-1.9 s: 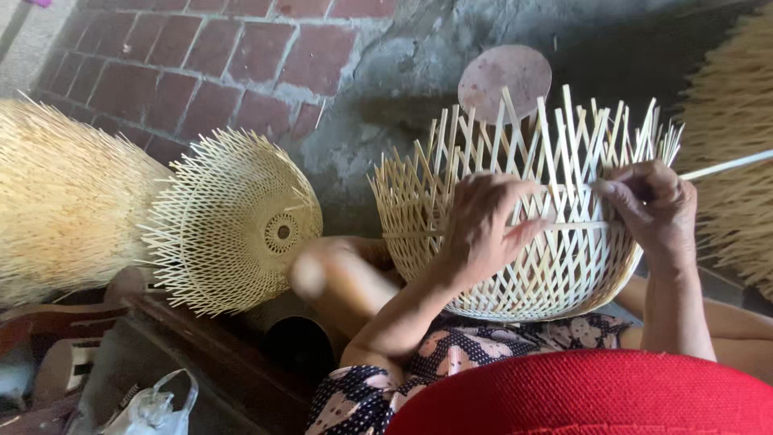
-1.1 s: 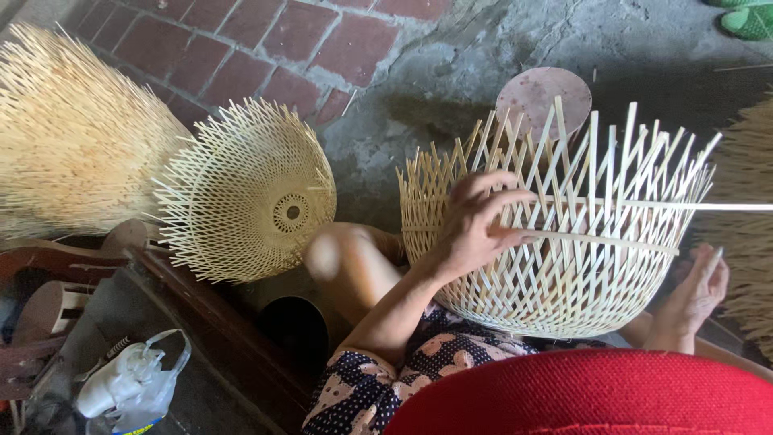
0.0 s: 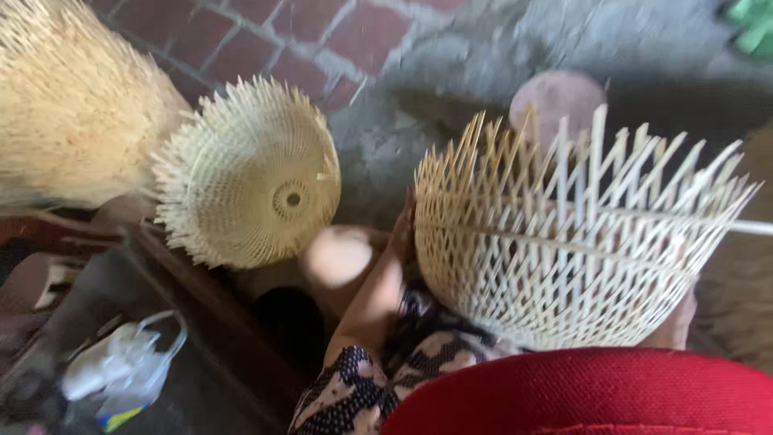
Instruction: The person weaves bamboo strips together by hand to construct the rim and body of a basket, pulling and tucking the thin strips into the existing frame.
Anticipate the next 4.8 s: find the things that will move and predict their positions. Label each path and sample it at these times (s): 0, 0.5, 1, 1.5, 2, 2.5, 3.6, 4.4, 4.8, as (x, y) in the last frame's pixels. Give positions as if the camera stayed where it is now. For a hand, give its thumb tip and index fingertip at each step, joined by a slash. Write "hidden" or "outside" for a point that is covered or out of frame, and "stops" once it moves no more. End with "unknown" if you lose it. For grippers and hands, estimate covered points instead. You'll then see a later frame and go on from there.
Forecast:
unfinished woven bamboo basket: (565, 237) (571, 233) (561, 226) (574, 229) (578, 229) (581, 242) (568, 229) (567, 229) (574, 231)
long thin bamboo strip: (713, 224) (723, 221) (703, 214) (710, 218) (717, 232) (685, 222) (711, 230) (653, 230) (650, 229)
left hand: (411, 191)/(449, 192) (418, 184)/(429, 185) (545, 240)/(540, 183) (548, 235)/(547, 188) (549, 239)/(549, 203) (555, 239)/(556, 203) (552, 240)/(551, 201) (547, 193)/(546, 174) (559, 176)/(552, 167)
right hand: (655, 236)/(652, 222) (687, 244)/(712, 221) (678, 267)/(711, 225) (686, 257)/(718, 235) (628, 229)/(643, 211) (637, 224)/(643, 210) (658, 230)/(677, 224) (642, 223)/(659, 231) (641, 223)/(658, 233)

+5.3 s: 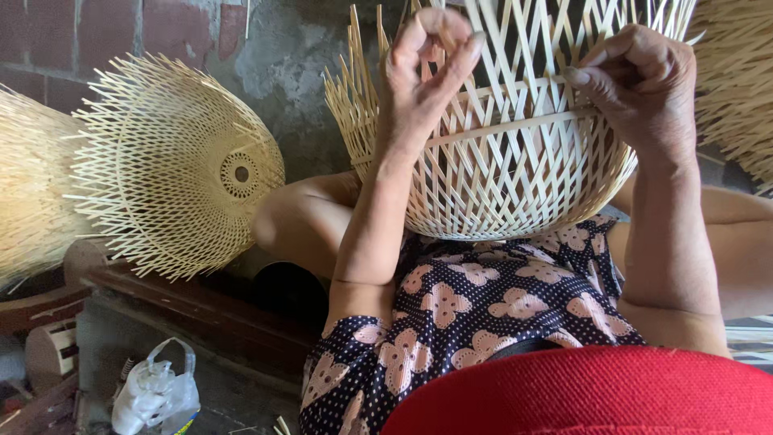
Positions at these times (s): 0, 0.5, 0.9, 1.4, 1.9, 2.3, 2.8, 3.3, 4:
long thin bamboo strip: (586, 75) (582, 75) (577, 74) (568, 81) (565, 76) (564, 74) (572, 76) (620, 70) (628, 75)
left hand: (487, 43)/(473, 22) (505, 37)/(493, 11) (521, 41)/(510, 8) (518, 34)/outside (518, 34)/outside (498, 148)/(482, 84) (530, 135)/(517, 64) (540, 120)/(534, 58) (541, 121)/(541, 74)
right hand: (577, 73)/(597, 78) (570, 75)/(593, 74) (568, 75)/(589, 77) (556, 79)/(580, 79) (560, 76)/(577, 77) (564, 76)/(587, 69) (561, 75)/(581, 69) (656, 78)/(657, 66) (614, 66)/(611, 64)

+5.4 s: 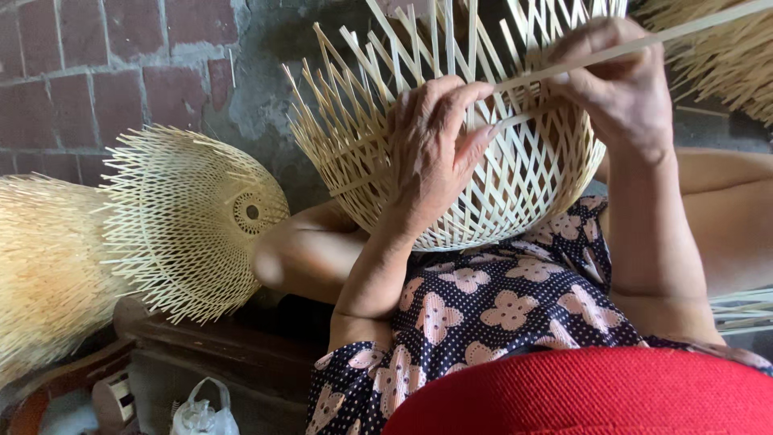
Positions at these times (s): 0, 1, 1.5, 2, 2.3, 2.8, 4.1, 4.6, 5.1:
unfinished woven bamboo basket: (461, 127) (460, 125) (455, 124) (454, 125) (457, 125) (435, 125) (471, 115) (438, 136) (442, 135)
long thin bamboo strip: (616, 52) (582, 49) (589, 49) (557, 56) (594, 49) (537, 50) (556, 31) (510, 61) (538, 60)
left hand: (498, 124)/(482, 88) (495, 124)/(480, 84) (495, 124)/(480, 83) (501, 124)/(480, 84) (479, 128)/(468, 90) (379, 159)/(320, 109) (311, 154)/(292, 137) (435, 151)/(383, 98) (436, 139)/(396, 88)
right hand: (559, 69)/(564, 66) (564, 47)/(556, 42) (590, 77)/(591, 66) (553, 54)/(564, 57) (565, 74)/(575, 64) (594, 50)/(581, 33) (613, 42)/(618, 34) (589, 83)/(606, 8) (583, 95)/(581, 9)

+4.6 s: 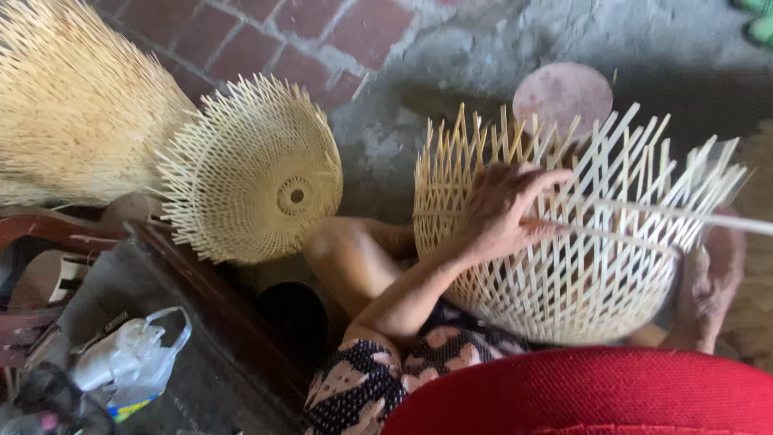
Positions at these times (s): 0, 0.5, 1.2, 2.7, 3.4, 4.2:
unfinished woven bamboo basket: (565, 232) (559, 235) (566, 243) (583, 233) stops
long thin bamboo strip: (676, 214) (683, 227) (693, 244) (709, 236) (703, 240) (721, 241)
left hand: (569, 239)/(565, 182) (565, 233)/(565, 183) (580, 253)/(577, 203) (578, 247)/(592, 210) (578, 244)/(592, 212) (584, 243)/(598, 211)
right hand: (696, 265)/(725, 229) (679, 272)/(702, 220) (688, 267)/(682, 267) (671, 232)/(673, 232) (714, 247)/(725, 250) (660, 213)/(676, 205)

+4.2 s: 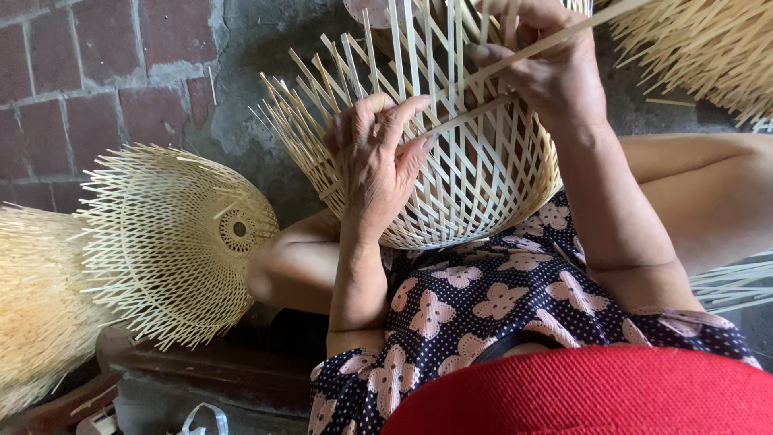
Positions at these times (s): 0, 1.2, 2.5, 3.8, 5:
unfinished woven bamboo basket: (429, 127) (425, 129) (430, 130) (413, 130) (417, 133)
long thin bamboo strip: (556, 39) (507, 66) (512, 59) (579, 23) (590, 25)
left hand: (435, 139)/(421, 100) (433, 139)/(415, 100) (435, 137)/(415, 100) (433, 142)/(410, 107) (438, 145)/(402, 115)
right hand: (483, 51)/(494, 27) (515, 80)/(530, 73) (514, 147)/(520, 103) (437, 88)/(441, 68) (429, 98)/(433, 60)

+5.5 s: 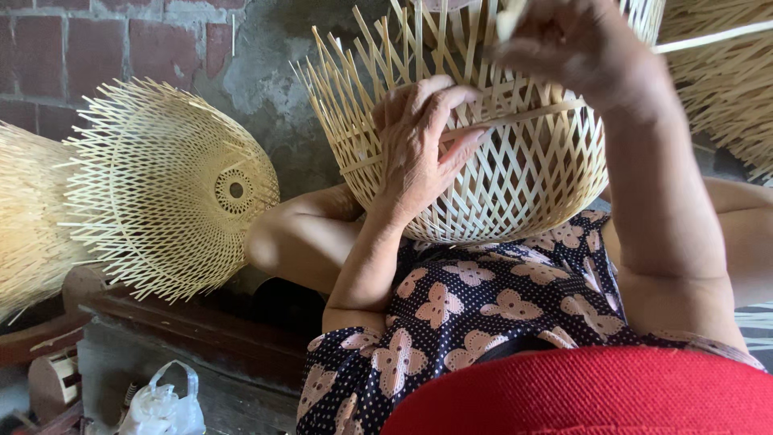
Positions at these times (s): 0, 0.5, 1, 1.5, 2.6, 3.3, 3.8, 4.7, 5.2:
unfinished woven bamboo basket: (471, 118) (460, 118) (468, 118) (454, 115) (460, 118) (473, 122) (482, 119) (500, 118) (504, 120)
long thin bamboo strip: (655, 50) (656, 43) (652, 42) (639, 46) (623, 52) (632, 52) (632, 49) (643, 48) (625, 54)
left hand: (487, 134)/(468, 94) (486, 130)/(467, 104) (472, 132)/(452, 120) (470, 134)/(448, 114) (466, 145)/(422, 97) (334, 142)/(308, 121) (340, 141)/(350, 128) (479, 142)/(445, 84) (481, 130)/(470, 82)
right hand: (491, 63)/(497, 62) (477, 45)/(479, 46) (489, 70)/(485, 37) (450, 56)/(445, 24) (471, 48)/(476, 54) (757, 53)/outside (650, 78)/(615, 70) (672, 79)/(638, 57) (648, 80)/(654, 61)

